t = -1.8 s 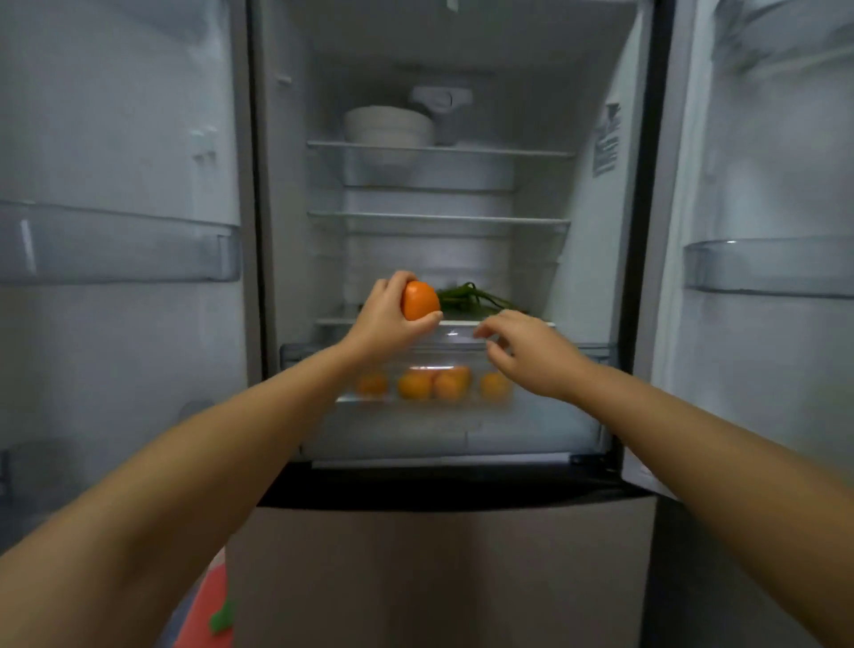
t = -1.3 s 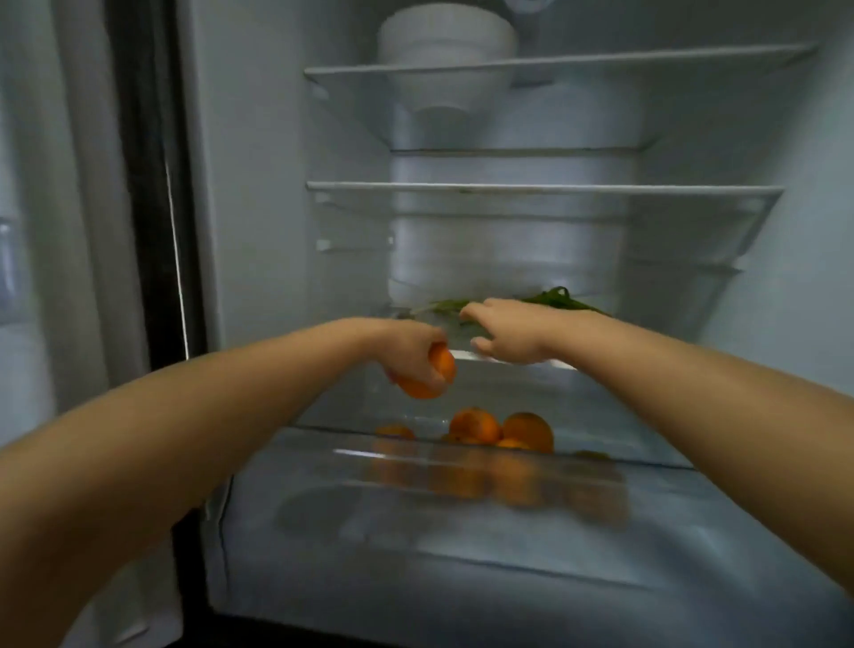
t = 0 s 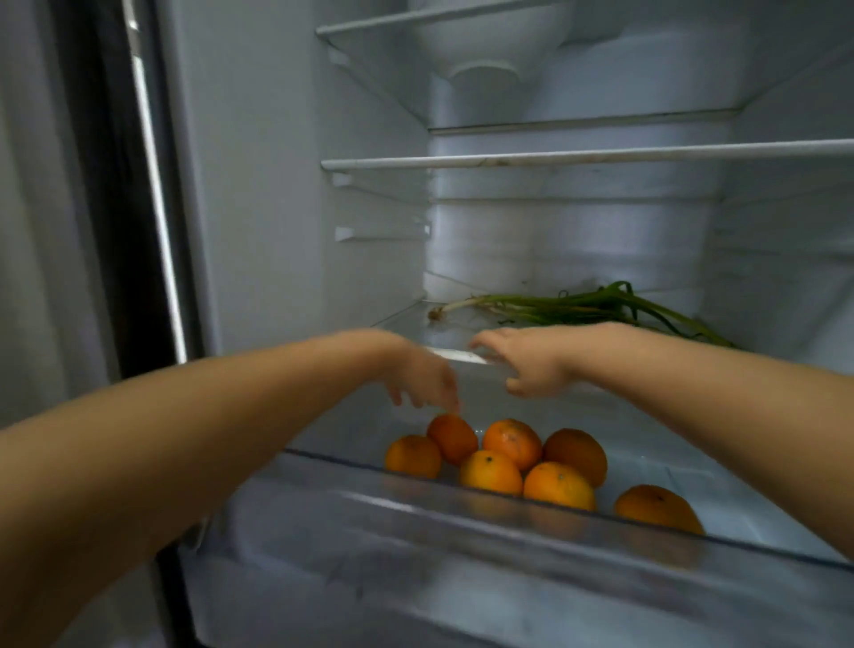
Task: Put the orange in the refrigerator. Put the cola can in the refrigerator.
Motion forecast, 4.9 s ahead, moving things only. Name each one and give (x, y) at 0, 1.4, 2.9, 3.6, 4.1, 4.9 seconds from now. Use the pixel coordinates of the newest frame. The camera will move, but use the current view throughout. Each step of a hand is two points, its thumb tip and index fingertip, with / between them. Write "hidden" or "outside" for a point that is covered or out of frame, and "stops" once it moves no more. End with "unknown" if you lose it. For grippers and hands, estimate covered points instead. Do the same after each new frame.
clear plastic fridge drawer: (534, 561) (552, 441) outside hidden hidden hidden
left hand: (461, 401)/(452, 391) (501, 334)/(490, 357) unknown
right hand: (502, 382)/(466, 338) (626, 368)/(625, 389) unknown

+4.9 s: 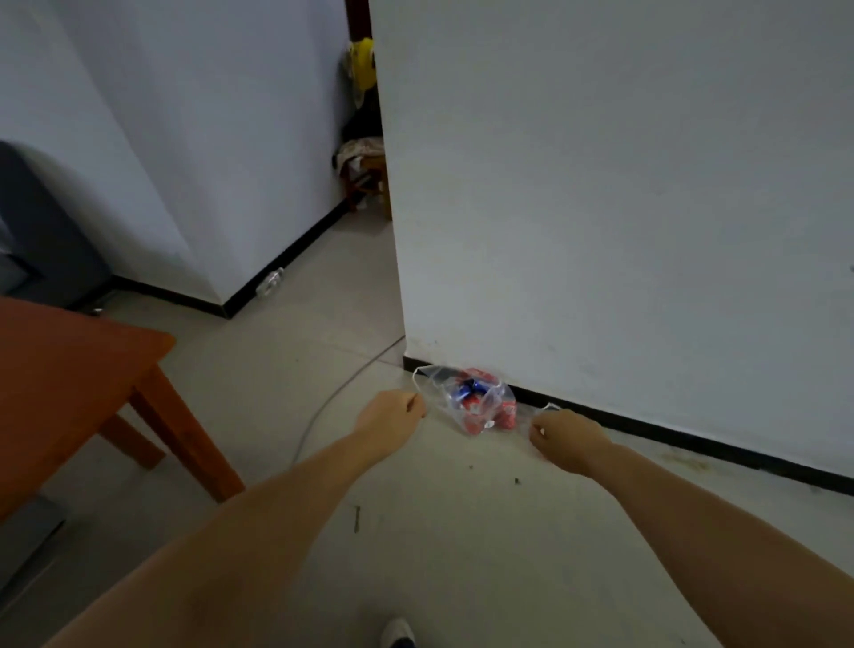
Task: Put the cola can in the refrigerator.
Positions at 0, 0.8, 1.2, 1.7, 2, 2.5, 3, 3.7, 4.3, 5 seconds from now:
red cola can: hidden (473, 382) (473, 382) (476, 392) (473, 392) (472, 392) (474, 391) (472, 326) (495, 211) (553, 193)
red cola can: hidden (500, 392) (500, 392) (500, 392) (496, 393) (489, 394) (491, 392) (490, 340) (533, 244) (587, 258)
left hand: (413, 399)/(417, 419) (456, 360)/(453, 369) (474, 398)/(476, 398) (479, 419)/(486, 406) (477, 419)/(485, 405) (477, 420)/(483, 405) (481, 424)/(480, 410) (479, 371)/(477, 359) (500, 270)/(491, 260) (583, 255)/(605, 240)
right hand: (536, 422)/(536, 439) (490, 366)/(488, 372) (483, 406)/(477, 393) (507, 408)/(508, 405) (496, 401)/(498, 395) (492, 403)/(497, 396) (488, 413)/(496, 398) (484, 368)/(496, 357) (526, 284)/(543, 275) (592, 305)/(646, 306)

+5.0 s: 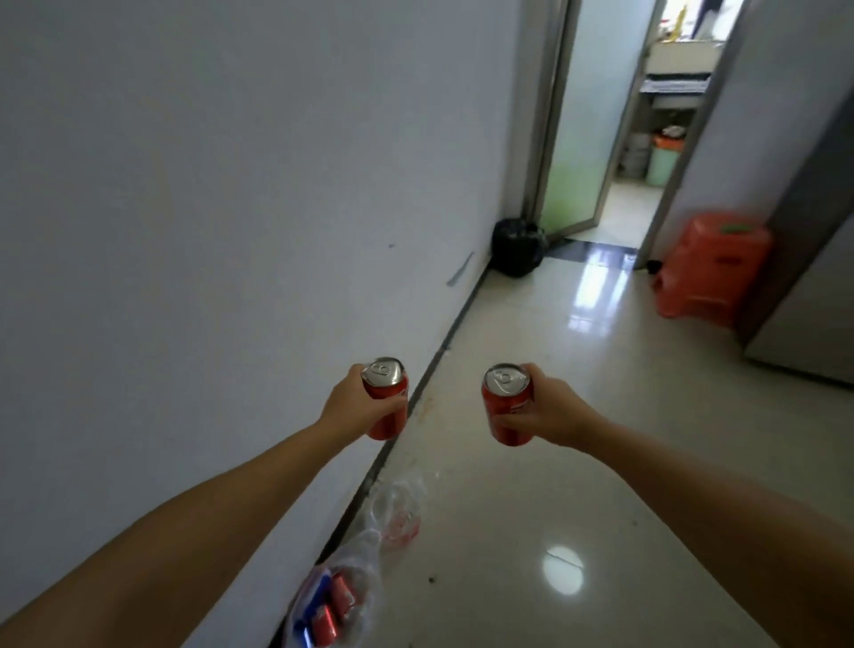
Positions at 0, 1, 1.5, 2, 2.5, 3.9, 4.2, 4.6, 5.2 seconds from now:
red cola can: (386, 398) outside outside outside outside outside outside outside outside
red cola can: (508, 405) outside outside outside outside outside outside outside outside
left hand: (406, 403)/(380, 371) outside outside outside outside outside outside outside outside
right hand: (495, 423)/(505, 376) outside outside outside outside outside outside outside outside

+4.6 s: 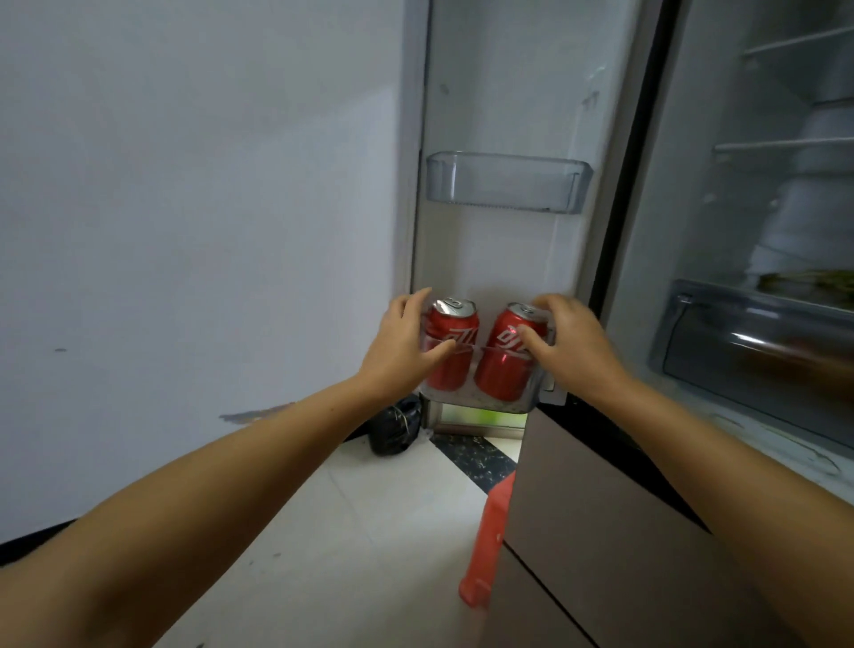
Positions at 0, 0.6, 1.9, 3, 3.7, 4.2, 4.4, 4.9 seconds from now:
red cola can: (511, 353) (471, 364) hidden hidden hidden hidden hidden hidden
left hand: (454, 339)/(428, 285) (55, 497)/(60, 463) outside outside outside outside outside outside
right hand: (518, 327)/(531, 304) (114, 485)/(114, 466) outside outside outside outside outside outside

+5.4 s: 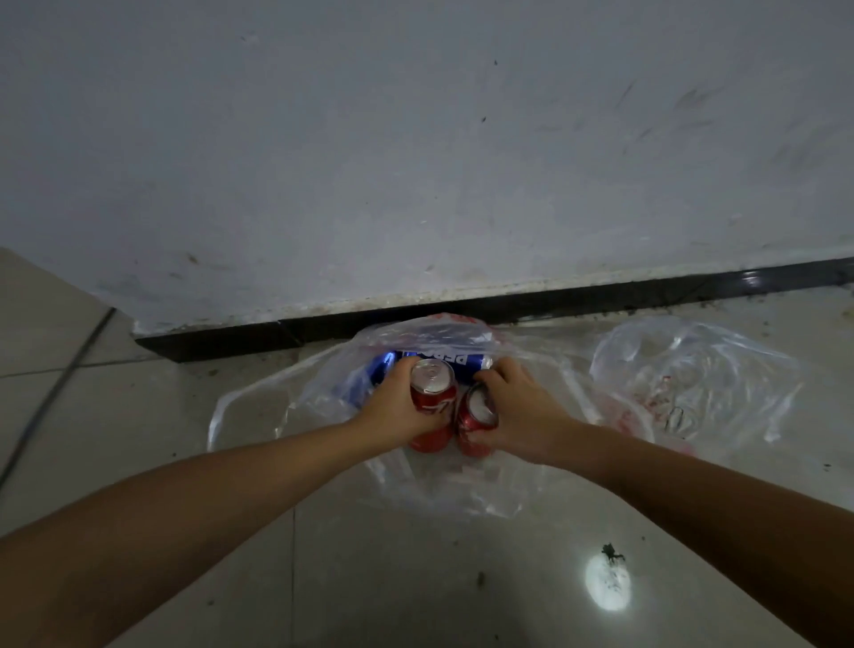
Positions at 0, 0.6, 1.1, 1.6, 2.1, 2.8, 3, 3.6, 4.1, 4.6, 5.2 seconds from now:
red cola can: (478, 418) (485, 409) (560, 398) hidden hidden hidden hidden hidden hidden hidden hidden
left hand: (453, 414)/(437, 371) (451, 441)/(438, 386) (484, 457)/(441, 360) unknown
right hand: (465, 433)/(468, 371) (469, 440)/(468, 386) (541, 460)/(547, 361) unknown

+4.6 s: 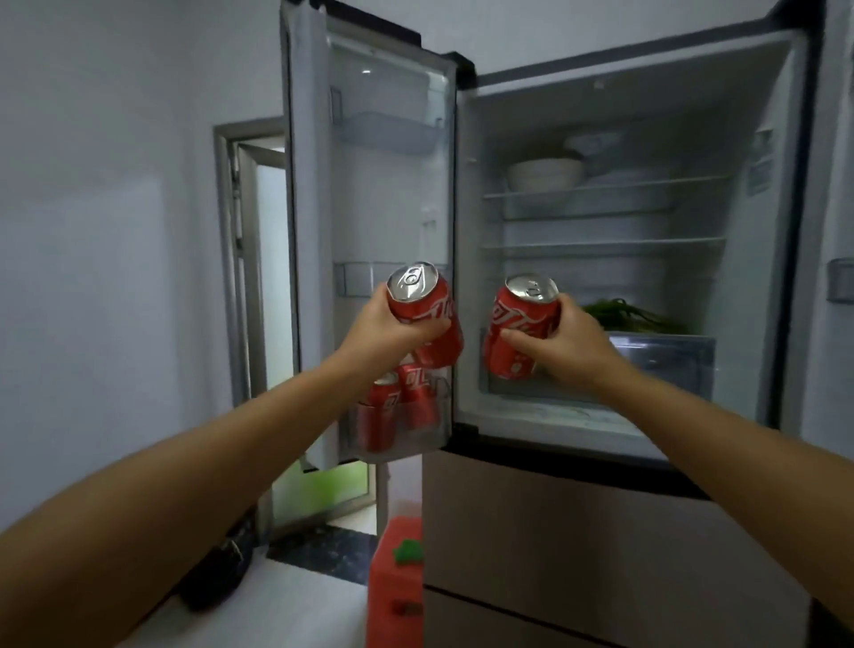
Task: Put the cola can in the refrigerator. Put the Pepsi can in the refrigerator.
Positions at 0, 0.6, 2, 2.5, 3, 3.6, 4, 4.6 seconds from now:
red cola can: (426, 315) (385, 225) hidden hidden hidden hidden hidden hidden
red cola can: (522, 327) (425, 236) hidden hidden hidden hidden hidden hidden
left hand: (446, 328)/(428, 288) (419, 220)/(386, 212) outside unknown
right hand: (500, 337)/(525, 303) (413, 232)/(414, 227) outside unknown

